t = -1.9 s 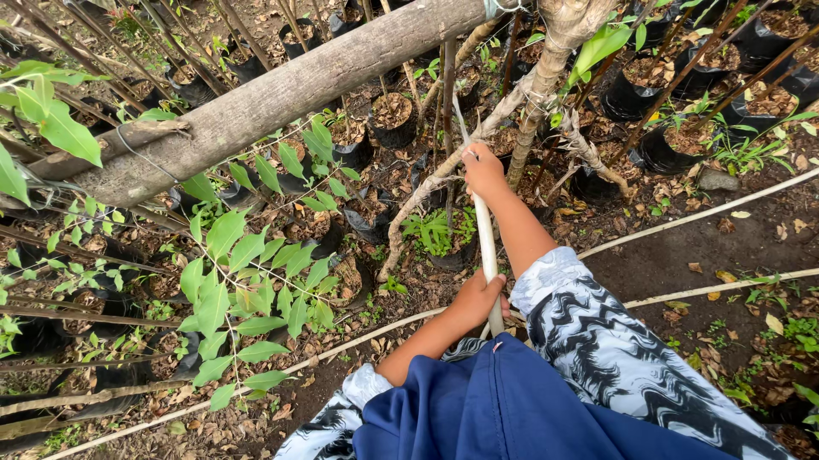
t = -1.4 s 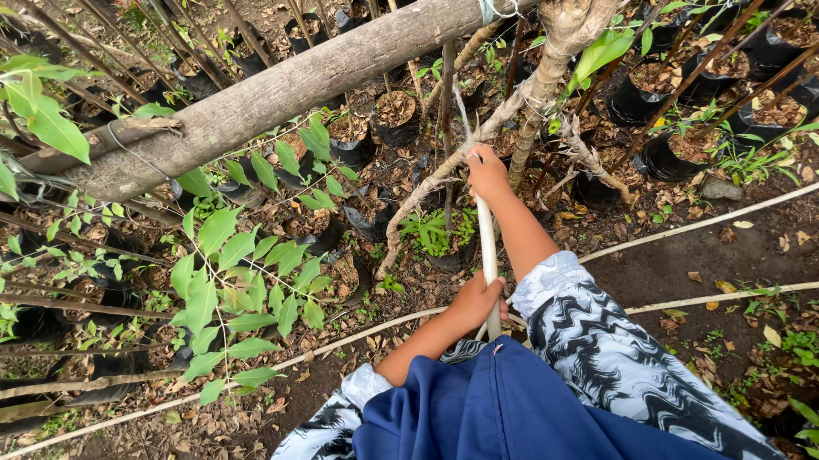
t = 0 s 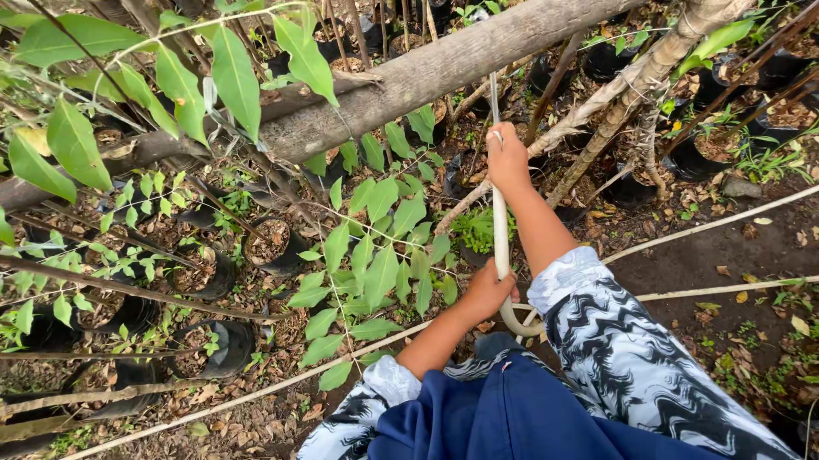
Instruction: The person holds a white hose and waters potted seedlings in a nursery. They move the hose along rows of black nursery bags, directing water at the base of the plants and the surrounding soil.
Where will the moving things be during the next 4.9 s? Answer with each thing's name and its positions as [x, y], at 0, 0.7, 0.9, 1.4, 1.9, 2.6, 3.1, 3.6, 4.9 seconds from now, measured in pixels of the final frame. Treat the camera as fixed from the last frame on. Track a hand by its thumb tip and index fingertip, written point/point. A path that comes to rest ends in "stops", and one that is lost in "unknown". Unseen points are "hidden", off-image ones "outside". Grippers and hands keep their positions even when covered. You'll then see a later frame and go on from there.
white garden hose: [500, 230] [512, 221] [514, 220] [523, 217] [527, 214] [533, 211] [533, 212] [533, 212] [533, 219]
left hand: [514, 275]/[509, 272] [523, 267]/[519, 260] [527, 264]/[522, 259] [535, 261]/[529, 256] [539, 259]/[532, 255] [546, 254]/[539, 252] [546, 255]/[539, 252] [546, 255]/[539, 251] [546, 260]/[538, 259]
right hand: [488, 131]/[489, 130] [500, 124]/[497, 125] [503, 123]/[500, 125] [512, 120]/[507, 122] [517, 119]/[513, 123] [522, 117]/[517, 120] [523, 120]/[518, 122] [523, 118]/[518, 121] [519, 124]/[514, 125]

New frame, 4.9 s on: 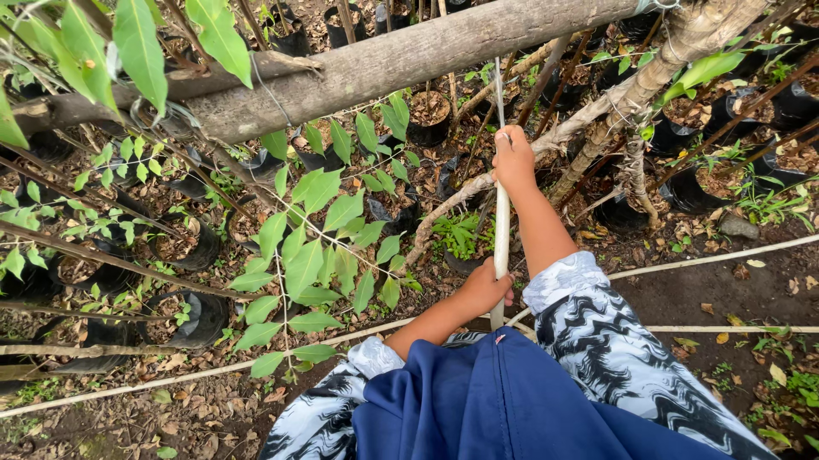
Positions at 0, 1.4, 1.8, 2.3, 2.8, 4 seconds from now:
white garden hose: [502, 233] [502, 233] [501, 231] [499, 231] [495, 219] [486, 208]
left hand: [511, 276]/[504, 274] [509, 281]/[504, 276] [509, 278]/[504, 274] [510, 277]/[504, 272] [505, 265]/[499, 257] [497, 252]/[492, 245]
right hand: [498, 133]/[494, 134] [500, 131]/[497, 132] [499, 131]/[495, 134] [495, 134]/[491, 136] [491, 111]/[487, 113] [480, 98]/[477, 101]

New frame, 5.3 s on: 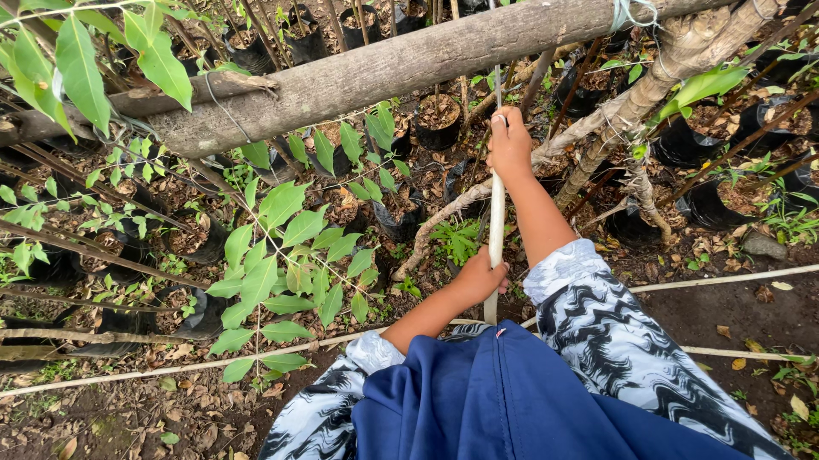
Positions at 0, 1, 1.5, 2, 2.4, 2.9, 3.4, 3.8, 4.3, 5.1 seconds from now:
white garden hose: [496, 220] [499, 220] [499, 220] [500, 220] [504, 222] [517, 225] [521, 223] [522, 226] [505, 219] [505, 223]
left hand: [505, 264]/[499, 260] [509, 264]/[503, 260] [510, 264]/[504, 261] [510, 264]/[504, 260] [514, 266]/[509, 262] [524, 270]/[517, 267] [530, 269]/[523, 263] [532, 273]/[524, 268] [523, 265]/[514, 262] [524, 266]/[515, 265]
right hand: [494, 115]/[491, 118] [498, 115]/[493, 117] [497, 113]/[494, 115] [500, 113]/[495, 115] [505, 114]/[500, 116] [516, 116]/[513, 119] [519, 112]/[517, 114] [517, 119]/[514, 119] [484, 118]/[481, 120] [485, 118]/[482, 120]

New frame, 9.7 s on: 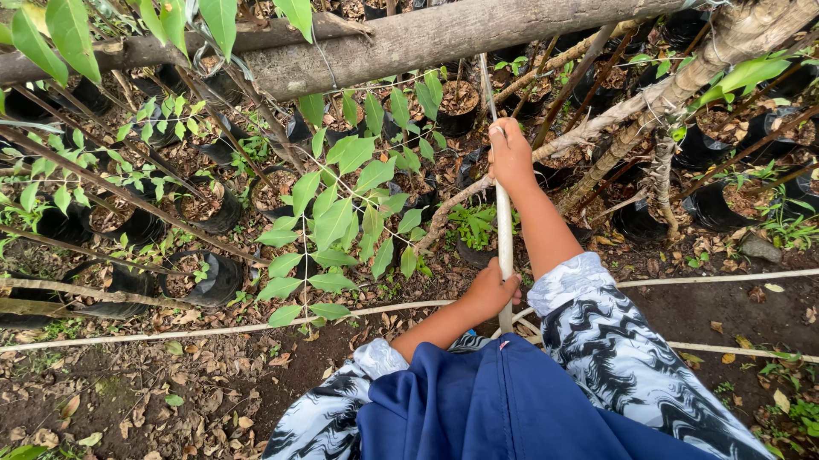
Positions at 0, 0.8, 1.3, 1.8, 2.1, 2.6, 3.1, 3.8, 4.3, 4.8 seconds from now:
white garden hose: [504, 233] [513, 247] [514, 245] [501, 241] [495, 239] [492, 234] [496, 233] [493, 218] [487, 202] [483, 196]
left hand: [518, 276]/[509, 272] [525, 293]/[518, 288] [526, 291]/[520, 284] [516, 286]/[508, 281] [509, 286]/[500, 278] [500, 355]/[498, 343] outside/[765, 458] [723, 435]/[783, 430] [487, 240]/[480, 215] [497, 227]/[500, 229]
right hand: [493, 128]/[489, 130] [502, 148]/[499, 149] [505, 146]/[501, 149] [490, 142]/[489, 142] [484, 140]/[483, 141] [483, 136]/[481, 138] [485, 123]/[483, 125] [483, 109]/[481, 108] [476, 100]/[474, 101] [471, 104]/[468, 105]

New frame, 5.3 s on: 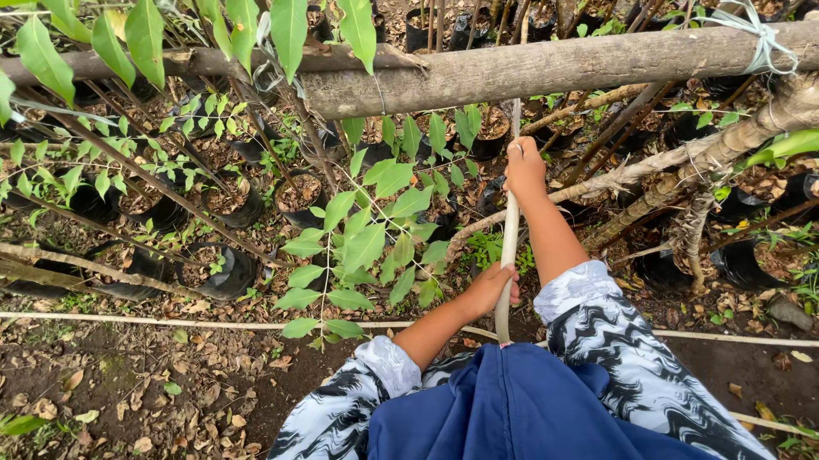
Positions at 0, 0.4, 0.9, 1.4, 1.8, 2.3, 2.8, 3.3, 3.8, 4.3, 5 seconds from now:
white garden hose: [511, 234] [516, 238] [514, 239] [516, 240] [516, 241] [517, 253] [518, 295] [513, 294] [507, 290] stops
left hand: [514, 262]/[518, 276] [521, 268]/[523, 281] [518, 269]/[521, 282] [520, 269]/[523, 282] [519, 270]/[523, 283] [520, 281]/[523, 295] [522, 327]/[527, 341] [518, 327]/[523, 342] [512, 322]/[517, 337] stops
right hand: [512, 143]/[507, 143] [516, 144]/[512, 148] [515, 146]/[511, 148] [517, 145]/[513, 147] [517, 145]/[514, 147] [520, 155]/[517, 157] [511, 209]/[511, 206] [506, 207]/[504, 206] stops

